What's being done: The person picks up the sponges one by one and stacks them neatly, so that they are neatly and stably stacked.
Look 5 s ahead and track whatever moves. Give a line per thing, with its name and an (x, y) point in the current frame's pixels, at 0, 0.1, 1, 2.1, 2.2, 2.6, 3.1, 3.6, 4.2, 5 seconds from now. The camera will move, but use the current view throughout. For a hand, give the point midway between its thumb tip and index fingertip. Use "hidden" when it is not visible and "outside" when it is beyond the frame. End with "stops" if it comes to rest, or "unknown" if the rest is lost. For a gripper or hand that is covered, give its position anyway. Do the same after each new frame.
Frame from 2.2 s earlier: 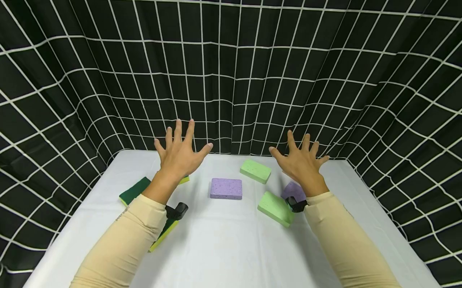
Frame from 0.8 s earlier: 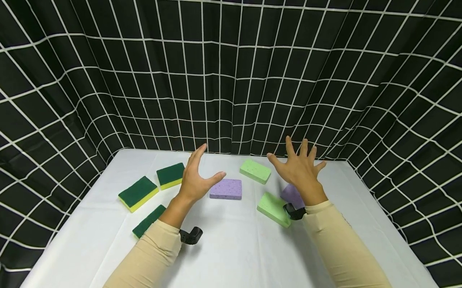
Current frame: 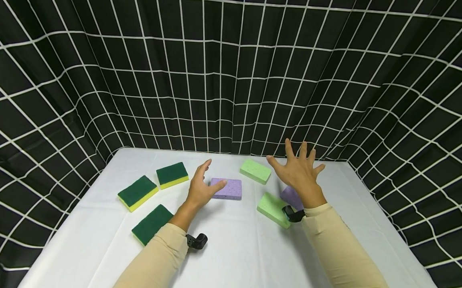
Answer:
left hand: (223, 170) (223, 173) (223, 180) unknown
right hand: (284, 148) (284, 148) (281, 151) (283, 152) (283, 151) (286, 148) (301, 152) (310, 169) (308, 188) (296, 203)

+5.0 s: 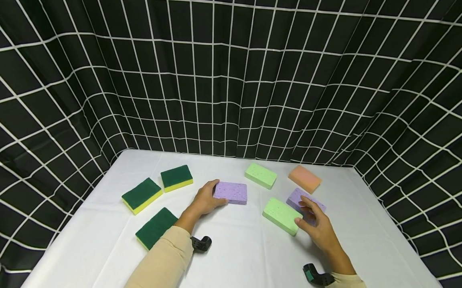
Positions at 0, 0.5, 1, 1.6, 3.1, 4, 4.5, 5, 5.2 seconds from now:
light green sponge: (282, 216) (282, 214) (282, 215) (282, 208) (274, 174) (253, 171) (241, 175) (235, 181) (235, 184)
right hand: (303, 208) (294, 216) (294, 219) (296, 214) (289, 178) (268, 173) (256, 175) (249, 182) (249, 185)

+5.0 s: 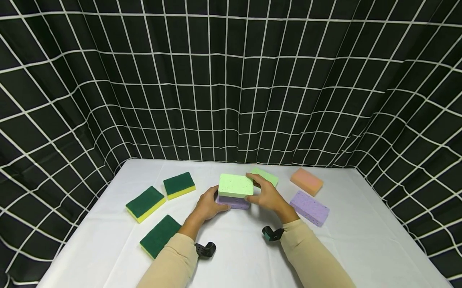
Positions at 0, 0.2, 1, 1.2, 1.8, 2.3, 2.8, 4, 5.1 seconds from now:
right hand: (250, 186) (250, 189) (249, 191) (248, 192) (249, 193) (249, 193) (250, 193) (254, 189) (299, 170)

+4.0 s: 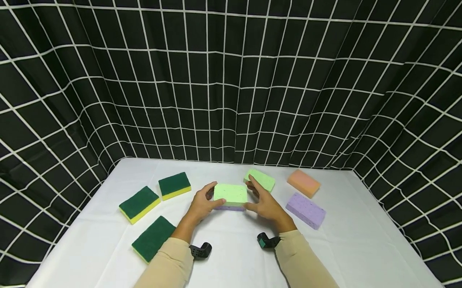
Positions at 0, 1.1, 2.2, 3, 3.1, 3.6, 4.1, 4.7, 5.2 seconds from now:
purple sponge: (305, 210) (305, 210) (305, 210) (305, 209) (306, 209) (310, 204) (315, 192) (308, 176) (291, 169)
right hand: (251, 190) (298, 173) (327, 195) (317, 213) (317, 213) (320, 207) (327, 194) (319, 180) (304, 173)

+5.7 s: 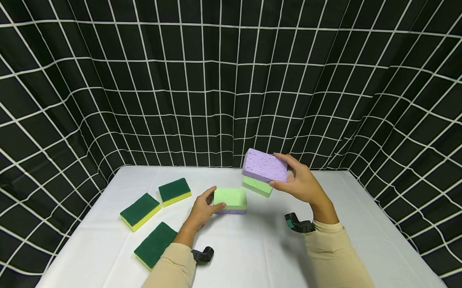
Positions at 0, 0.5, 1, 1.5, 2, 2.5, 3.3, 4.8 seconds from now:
purple sponge: (265, 166) (246, 175) (234, 183) (231, 190) stops
right hand: (277, 170) (257, 176) (245, 183) (241, 190) (240, 192) (240, 192) (241, 192) (259, 173)

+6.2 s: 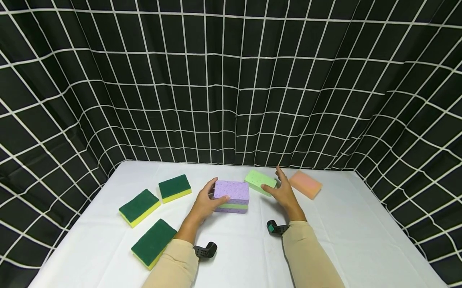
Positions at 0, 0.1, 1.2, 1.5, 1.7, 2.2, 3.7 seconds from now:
light green sponge: (260, 182) (260, 182) (264, 177) (269, 171) (272, 167) (270, 160) (237, 173)
right hand: (274, 175) (274, 177) (278, 177) (285, 171) (287, 167) (288, 160) (254, 172)

